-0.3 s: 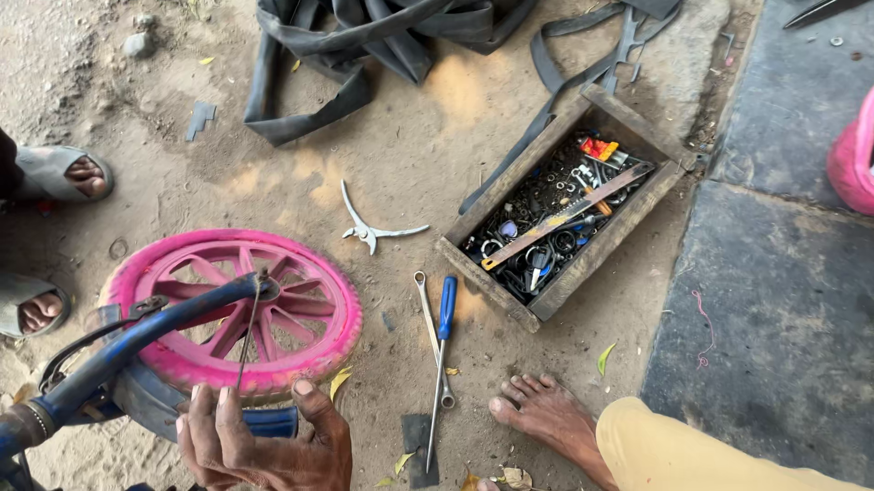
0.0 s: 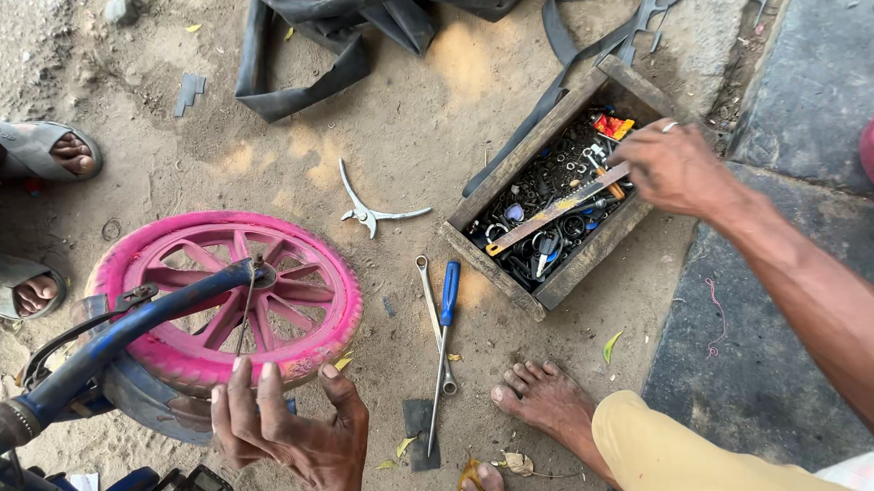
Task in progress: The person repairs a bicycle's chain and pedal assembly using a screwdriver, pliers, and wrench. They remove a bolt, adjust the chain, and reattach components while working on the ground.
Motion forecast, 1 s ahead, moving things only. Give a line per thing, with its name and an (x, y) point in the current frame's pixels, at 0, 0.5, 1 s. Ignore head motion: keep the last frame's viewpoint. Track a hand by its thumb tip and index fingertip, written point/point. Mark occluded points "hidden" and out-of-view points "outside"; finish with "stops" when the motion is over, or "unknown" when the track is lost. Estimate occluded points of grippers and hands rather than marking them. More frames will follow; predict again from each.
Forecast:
flat metal hacksaw blade with yellow end: (574, 199) (559, 180) (558, 171)
left hand: (319, 372)/(263, 369) (375, 334)/(357, 323) (404, 340)/(395, 307)

